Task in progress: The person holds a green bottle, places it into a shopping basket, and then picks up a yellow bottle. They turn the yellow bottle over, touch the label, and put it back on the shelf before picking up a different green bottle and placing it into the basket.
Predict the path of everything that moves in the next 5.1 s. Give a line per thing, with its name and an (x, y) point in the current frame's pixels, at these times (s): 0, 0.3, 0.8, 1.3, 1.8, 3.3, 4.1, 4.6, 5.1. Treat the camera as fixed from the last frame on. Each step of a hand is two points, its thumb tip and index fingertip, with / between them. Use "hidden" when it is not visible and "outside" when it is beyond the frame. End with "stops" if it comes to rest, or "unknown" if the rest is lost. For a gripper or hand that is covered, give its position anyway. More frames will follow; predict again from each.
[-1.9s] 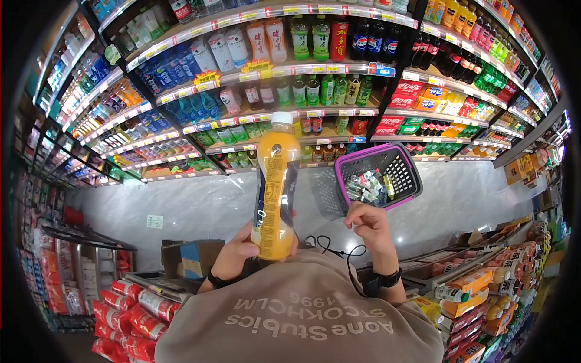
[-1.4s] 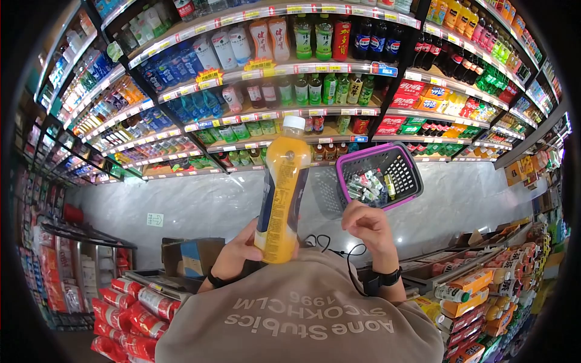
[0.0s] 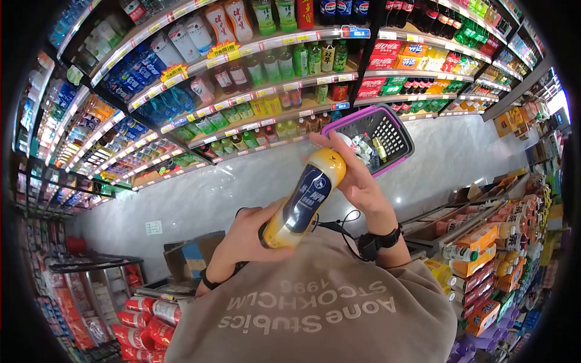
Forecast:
yellow bottle with navy label and white cap: (308, 197) (306, 198) (312, 205) (335, 191) (330, 196) (325, 180) (296, 121) outside outside
left hand: (290, 251)/(290, 199) (291, 251)/(292, 200) (298, 254)/(299, 204) (301, 249)/(298, 188) (303, 244)/(313, 210) (280, 213)/(283, 191) (280, 135)/(278, 98) outside outside
right hand: (354, 192)/(325, 135) (333, 201)/(318, 137) (322, 209)/(322, 168) (355, 177)/(344, 153) (345, 176)/(326, 163) (327, 185)/(328, 160) (302, 170)/(291, 152) (345, 144)/(343, 132) (329, 114)/(327, 107)

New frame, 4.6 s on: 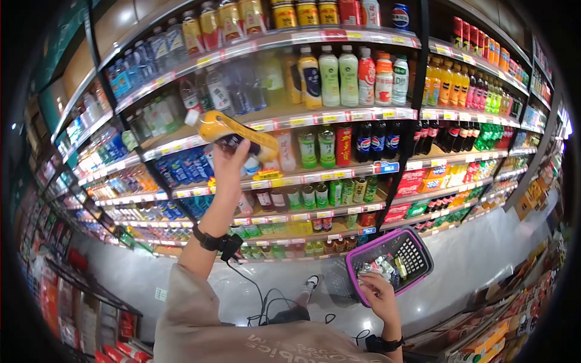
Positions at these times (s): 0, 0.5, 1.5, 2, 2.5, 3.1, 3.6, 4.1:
yellow bottle with navy label and white cap: (234, 136) (264, 89) (284, 87) hidden hidden hidden hidden hidden
left hand: (245, 142)/(234, 131) (279, 96)/(264, 87) (290, 96)/(275, 87) (326, 117)/(321, 109) (403, 225)/(396, 223) (357, 253)/(353, 252) (388, 256)/(387, 256) (401, 262)/(399, 257)
right hand: (361, 290)/(361, 280) (353, 258)/(352, 251) (370, 218)/(372, 213) (404, 283)/(407, 281) (400, 308)/(402, 308) (408, 279)/(407, 281) (413, 269)/(412, 271) (417, 280)/(414, 281)

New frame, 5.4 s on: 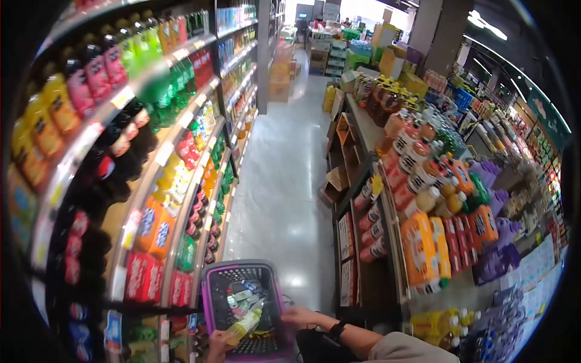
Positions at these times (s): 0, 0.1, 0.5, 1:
yellow-green drink bottle with pale green label: (244, 325) (244, 339) outside outside
left hand: (232, 334)/(226, 334) (230, 357)/(226, 354) outside unknown
right hand: (281, 319)/(280, 318) (277, 346)/(276, 343) outside unknown

